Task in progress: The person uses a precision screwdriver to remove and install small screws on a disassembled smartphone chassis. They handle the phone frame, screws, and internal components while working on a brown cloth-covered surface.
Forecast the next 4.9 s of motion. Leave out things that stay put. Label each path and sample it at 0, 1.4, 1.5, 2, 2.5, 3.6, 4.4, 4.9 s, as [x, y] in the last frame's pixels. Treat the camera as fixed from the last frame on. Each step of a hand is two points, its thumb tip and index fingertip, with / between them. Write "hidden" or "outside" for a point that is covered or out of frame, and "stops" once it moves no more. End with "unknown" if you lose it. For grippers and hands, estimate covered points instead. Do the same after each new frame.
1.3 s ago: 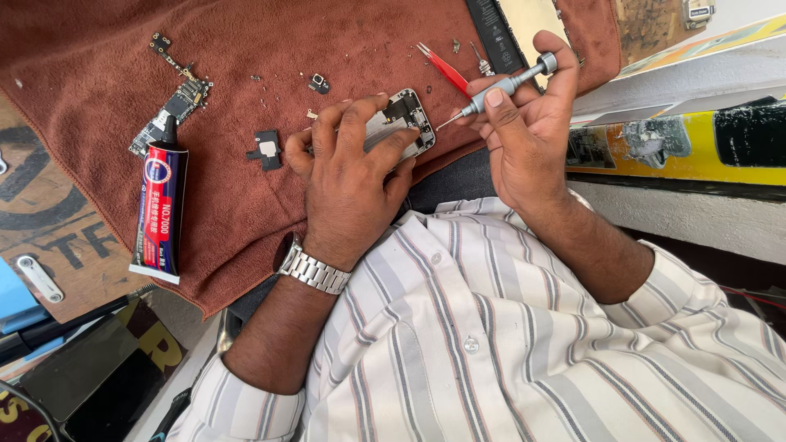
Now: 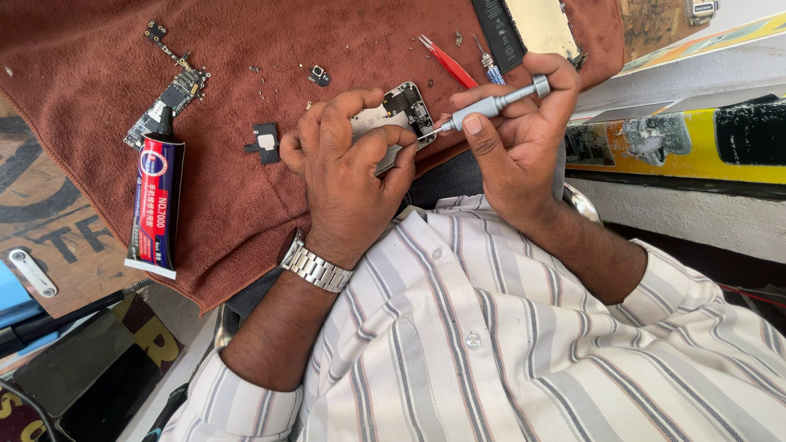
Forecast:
gray precision screwdriver: [485, 110] [473, 120] [476, 118] stops
right hand: [473, 117]/[525, 72] [458, 138]/[511, 81] [461, 137]/[514, 79] [465, 131]/[519, 74] [465, 130]/[518, 74] [463, 126]/[514, 75] [459, 128]/[509, 80] [459, 127]/[508, 81]

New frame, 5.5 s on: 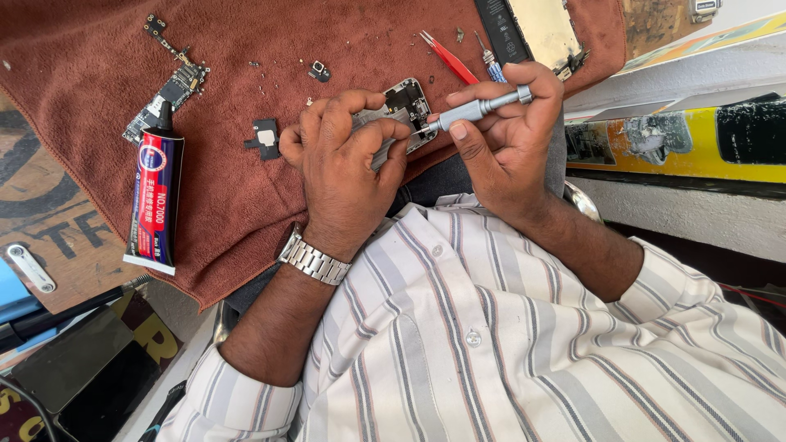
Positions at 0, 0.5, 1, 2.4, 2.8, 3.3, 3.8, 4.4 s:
gray precision screwdriver: [472, 112] [491, 87] [480, 93] [478, 92] [479, 92] [470, 100] [430, 120] [417, 118]
left hand: [407, 146]/[402, 139] [418, 161]/[416, 130] [413, 159]/[419, 132] [411, 152]/[413, 141] [410, 152]/[412, 137] [410, 153]/[412, 138] [410, 154]/[416, 133] [410, 157]/[415, 131]
right hand: [459, 124]/[507, 78] [484, 90]/[551, 45] [464, 103]/[525, 50] [464, 102]/[520, 55] [463, 105]/[516, 57] [456, 114]/[503, 65] [442, 122]/[422, 105] [437, 129]/[405, 94]

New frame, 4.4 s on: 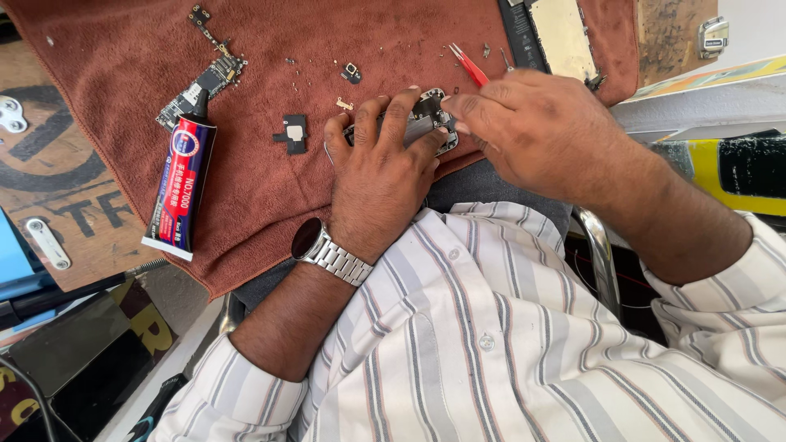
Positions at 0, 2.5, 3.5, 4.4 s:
gray precision screwdriver: [450, 123] hidden [468, 82] [468, 85]
left hand: [434, 162]/[441, 137] [86, 140]/[73, 134] [416, 130]/[405, 116] [405, 117]/[398, 113]
right hand: [467, 135]/[441, 99] [409, 23]/[405, 21] [447, 96]/[506, 31] [448, 96]/[504, 36]

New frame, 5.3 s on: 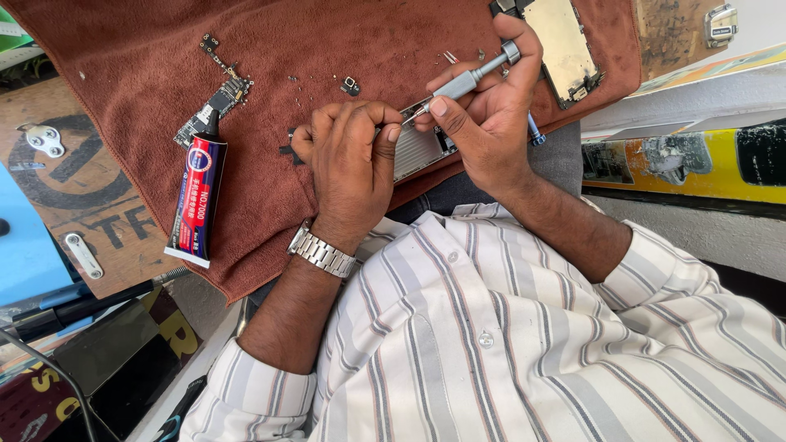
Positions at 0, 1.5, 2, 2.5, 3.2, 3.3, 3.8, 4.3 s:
gray precision screwdriver: [463, 85] [466, 86] [496, 96] [513, 114] [493, 96] [490, 93] [478, 94] [468, 108]
open silver smartphone chassis: [405, 147] [406, 148] [407, 143] [406, 149] [389, 121] stops
left hand: [399, 120]/[397, 120] [403, 122]/[400, 115] [418, 157]/[415, 126] [430, 186]/[433, 134] [420, 151]/[419, 118] stops
right hand: [441, 100]/[500, 35] [445, 99]/[501, 41] [472, 110]/[540, 59] [488, 123]/[560, 74] [464, 103]/[529, 55] [459, 101]/[521, 53] [447, 99]/[503, 54] [439, 116]/[488, 75]

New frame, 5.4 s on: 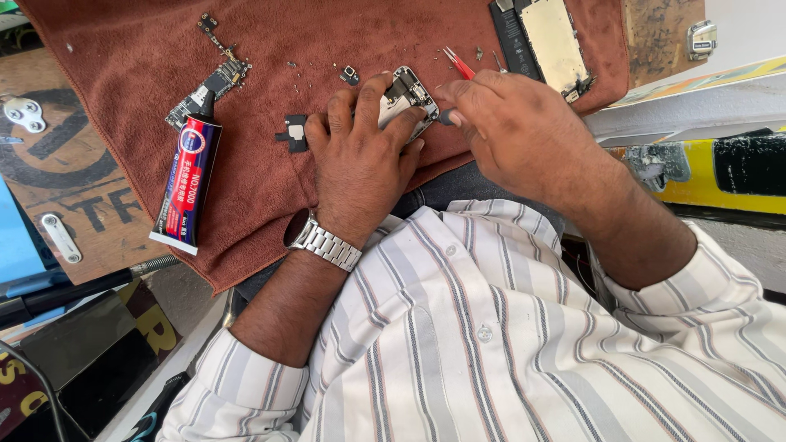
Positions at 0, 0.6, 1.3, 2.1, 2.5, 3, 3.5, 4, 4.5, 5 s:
gray precision screwdriver: [448, 117] [448, 113] [449, 113] [440, 119] [456, 113] [510, 93] [486, 123] [487, 120] [494, 121] [455, 147]
left hand: [417, 147]/[418, 113] [417, 147]/[418, 114] [416, 148]/[415, 113] [415, 147]/[415, 114] [416, 148]/[415, 114] [427, 149]/[417, 126] [438, 157]/[432, 146] [435, 156]/[428, 144] [443, 167]/[451, 112] [454, 190]/[460, 139]
right hand: [462, 121]/[443, 85] [464, 118]/[443, 75] [454, 121]/[441, 98] [442, 136]/[437, 97] [455, 122]/[450, 95] [516, 105]/[526, 91] [490, 135]/[489, 105] [492, 135]/[491, 105] [502, 136]/[490, 103] [464, 158]/[447, 132]

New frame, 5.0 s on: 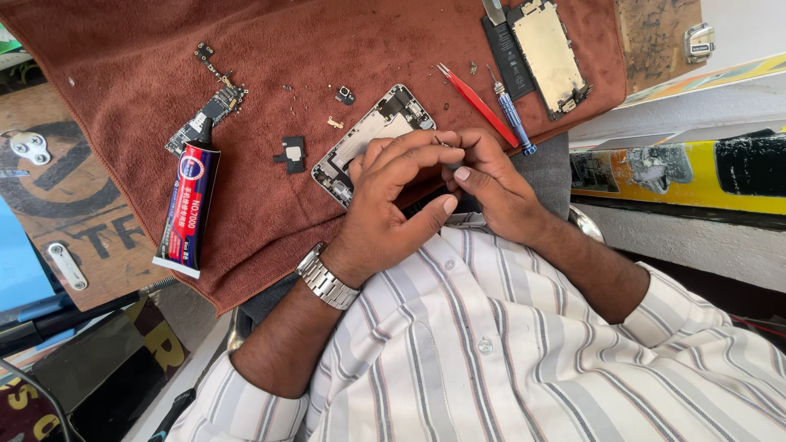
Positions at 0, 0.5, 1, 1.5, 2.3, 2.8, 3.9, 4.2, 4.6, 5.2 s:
gray precision screwdriver: [452, 162] [452, 156] [450, 157] [590, 72] [603, 65] [493, 154] [492, 173] [489, 173] [488, 164] [486, 162]
small metal bracket: [335, 123] [335, 123] [335, 123] [335, 123] [338, 114] [435, 169] [444, 171] [446, 166] [451, 164] [456, 142]
left hand: [451, 207]/[455, 157] [447, 210]/[448, 141] [431, 189]/[428, 133] [352, 118]/[335, 128] [330, 122]/[329, 117] [424, 175]/[424, 167] [443, 180]/[440, 177] [444, 176]/[440, 175] [425, 172]/[419, 154] [398, 188]/[398, 140]
right hand: [461, 173]/[444, 148] [464, 169]/[444, 147] [464, 171]/[446, 154] [596, 77]/[605, 43] [605, 65]/[590, 69] [466, 172]/[467, 164] [452, 183]/[457, 168] [453, 178]/[456, 169] [458, 170]/[463, 166] [460, 151]/[466, 145]

